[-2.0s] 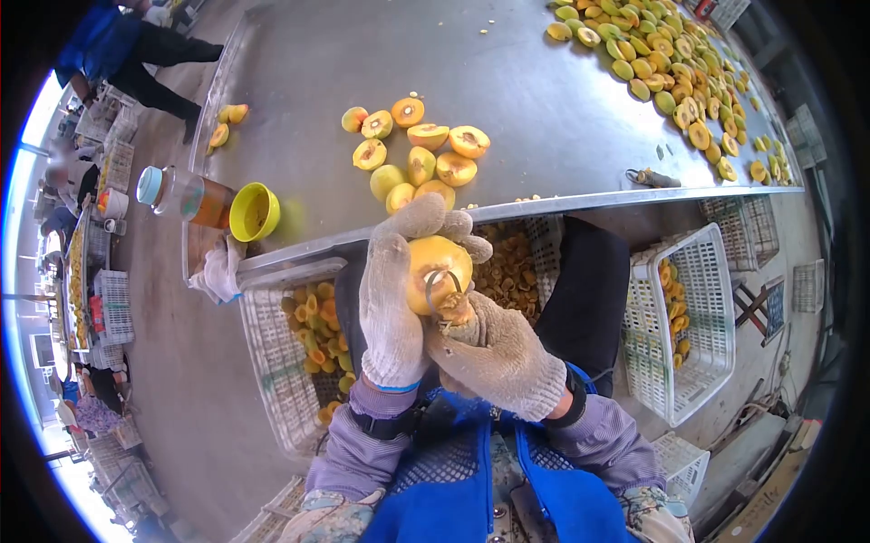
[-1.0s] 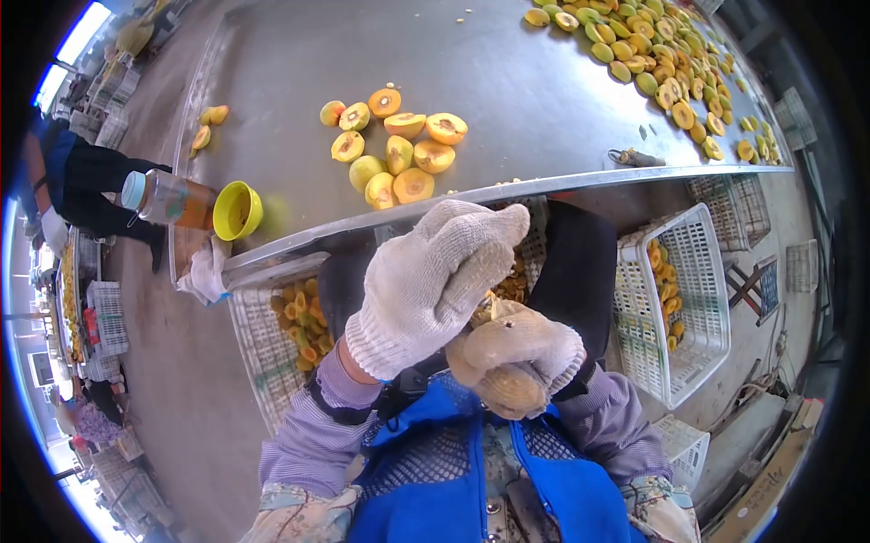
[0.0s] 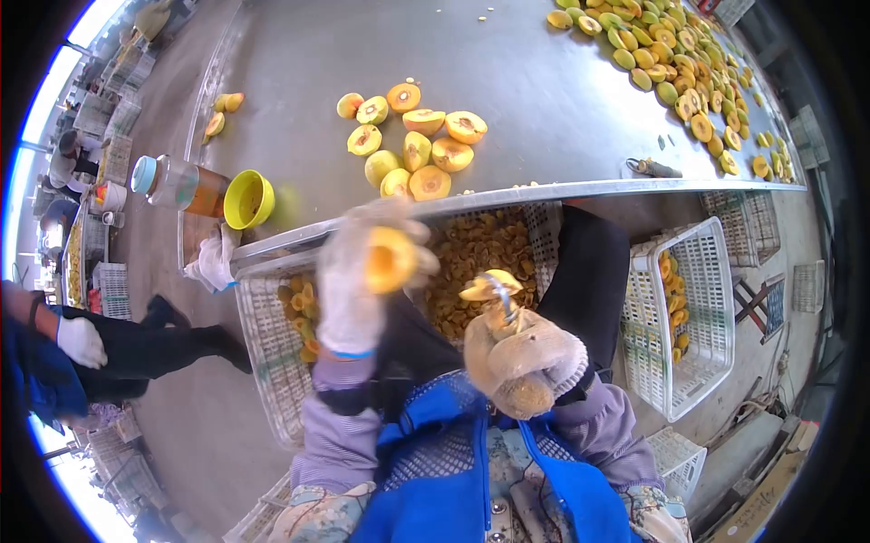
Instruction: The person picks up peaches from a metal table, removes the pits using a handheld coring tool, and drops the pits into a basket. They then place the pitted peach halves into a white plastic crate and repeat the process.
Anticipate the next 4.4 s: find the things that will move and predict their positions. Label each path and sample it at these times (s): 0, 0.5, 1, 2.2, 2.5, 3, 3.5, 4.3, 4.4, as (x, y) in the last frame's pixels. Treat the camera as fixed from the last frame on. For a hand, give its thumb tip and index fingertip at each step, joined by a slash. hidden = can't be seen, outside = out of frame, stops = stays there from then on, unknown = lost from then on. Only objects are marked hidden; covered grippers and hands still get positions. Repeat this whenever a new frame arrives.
metal loop coring tool: (504, 310) (477, 278) (466, 272) (488, 336) (468, 329) (445, 332) (463, 254) stops
yellow-orange peach half: (397, 186) (408, 184) (426, 220) (502, 304) (474, 294) (442, 273) hidden hidden hidden
greenish-yellow peach half: (382, 167) (382, 167) (382, 167) (382, 167) (382, 167) (382, 167) (395, 155) (442, 226) (446, 227)
left hand: (357, 210)/(401, 209) (412, 183)/(387, 163) (423, 197)/(436, 173) (480, 261)/(519, 250) (439, 226)/(490, 239) (416, 199)/(467, 228) (414, 174)/(390, 140) (394, 189)/(435, 173) (395, 196)/(433, 174)
right hand: (500, 364)/(481, 372) (464, 312)/(470, 323) (448, 306)/(452, 302) (488, 364)/(474, 372) (473, 376)/(457, 379) (448, 381)/(448, 382) (453, 286)/(461, 284) (443, 282)/(455, 276) (444, 284)/(459, 274)

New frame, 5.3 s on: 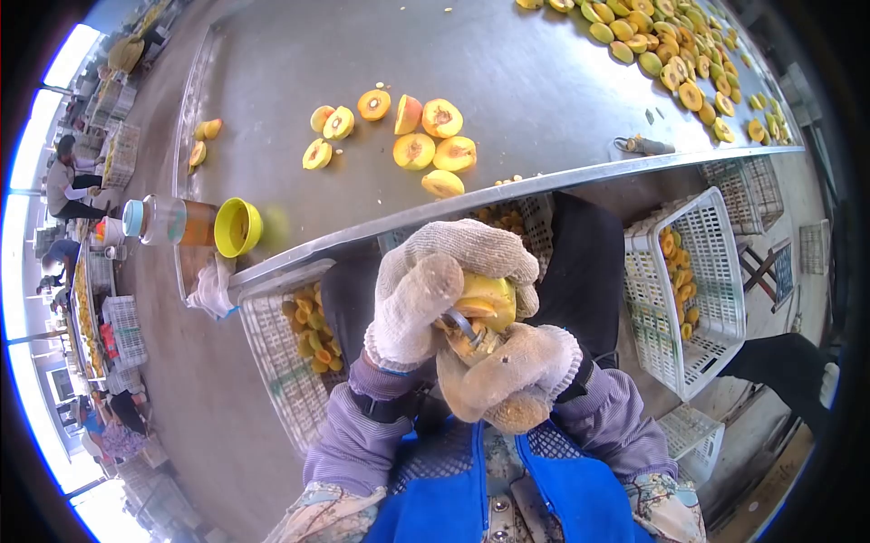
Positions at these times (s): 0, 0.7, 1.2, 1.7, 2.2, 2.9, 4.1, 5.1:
metal loop coring tool: (468, 335) (457, 291) (477, 266) (464, 275) (474, 307) (487, 351) (477, 295) (454, 272)
golden peach half: (442, 183) (445, 181) (425, 203) (435, 252) (473, 266) (500, 313) hidden hidden
yellow peach half: (413, 151) (413, 151) (413, 151) (413, 151) (413, 151) (413, 151) (413, 151) (419, 236)
left hand: (431, 271)/(512, 259) (452, 190)/(429, 165) (448, 211)/(431, 176) (384, 215)/(432, 189) (431, 236)/(463, 210) (462, 333)/(482, 251) (326, 252)/(312, 228) (385, 198)/(409, 179)
right hand: (478, 397)/(458, 397) (448, 333)/(459, 330) (478, 298)/(488, 282) (445, 311)/(456, 303) (445, 348)/(453, 355) (484, 400)/(471, 402) (466, 336)/(476, 344) (434, 307)/(443, 302)

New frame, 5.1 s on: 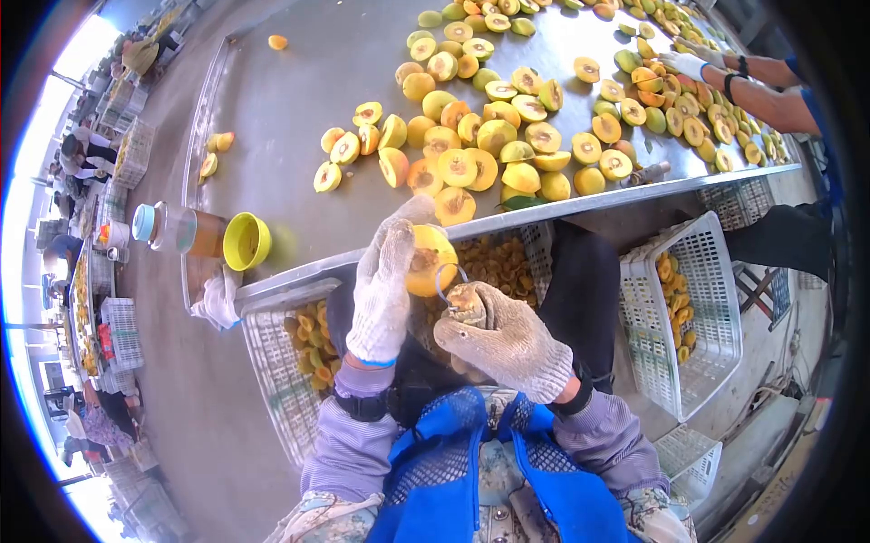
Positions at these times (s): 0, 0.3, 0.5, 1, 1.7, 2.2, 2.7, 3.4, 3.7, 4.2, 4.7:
metal loop coring tool: (459, 295) (459, 309) (461, 322) (464, 344) (466, 353) (480, 362) (483, 361) (504, 352) (465, 341) (462, 309) (475, 281)
yellow peach half: (428, 261) (441, 289) (440, 305) (458, 320) (468, 322) hidden hidden (360, 317) (401, 315) (425, 297) (378, 279)
left hand: (398, 224)/(420, 206) (401, 256)/(428, 232) (387, 272)/(431, 246) (423, 289)/(451, 260) (443, 284)/(470, 274) (488, 303)/(495, 287) (490, 301)/(501, 286) (315, 280)/(358, 265) (416, 325)/(406, 276) (444, 299)/(429, 260) (388, 279)/(369, 246)
right hand: (441, 326)/(449, 322) (439, 343)/(453, 331) (439, 354)/(452, 345) (444, 378)/(450, 376) (444, 389)/(446, 388) (463, 401)/(465, 417) (473, 394)/(464, 410) (502, 408)/(494, 412) (460, 383)/(463, 395) (445, 336)/(443, 342) (451, 311)/(455, 300)

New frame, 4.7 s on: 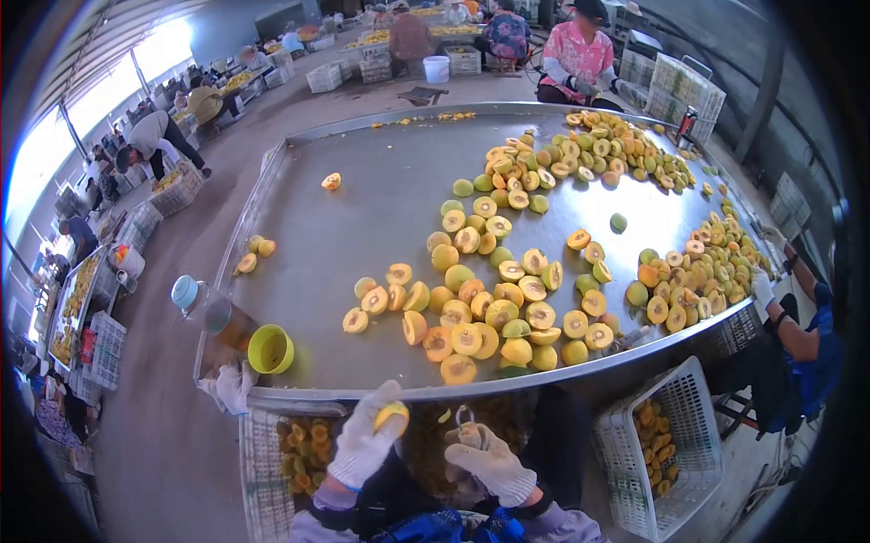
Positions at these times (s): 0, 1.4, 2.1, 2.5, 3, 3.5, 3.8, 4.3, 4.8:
metal loop coring tool: (468, 430) (444, 437) (456, 472) (472, 479) (477, 500) (460, 470) (478, 457) (477, 442) (481, 458)
red-blushed peach half: (413, 327) (422, 409) (461, 450) (463, 450) (463, 457) hidden hidden hidden hidden
orange peach half: (438, 343) (438, 343) (438, 343) (438, 343) (438, 343) (438, 343) (449, 344) (465, 417) (481, 442)
left hand: (400, 418)/(389, 391) (417, 403)/(426, 373) (459, 432)/(461, 421) (486, 444)/(472, 414) (444, 420)/(487, 423) (432, 360)/(409, 332) (453, 349)/(438, 333) (459, 406)/(468, 380) (475, 426)/(477, 400)
right hand: (447, 449)/(450, 442) (429, 463)/(436, 458) (441, 494)/(437, 497) (466, 500)/(457, 514) outside/(466, 542) (451, 498)/(459, 506) (466, 483)/(465, 483) (462, 463)/(461, 461) (461, 481)/(458, 478)

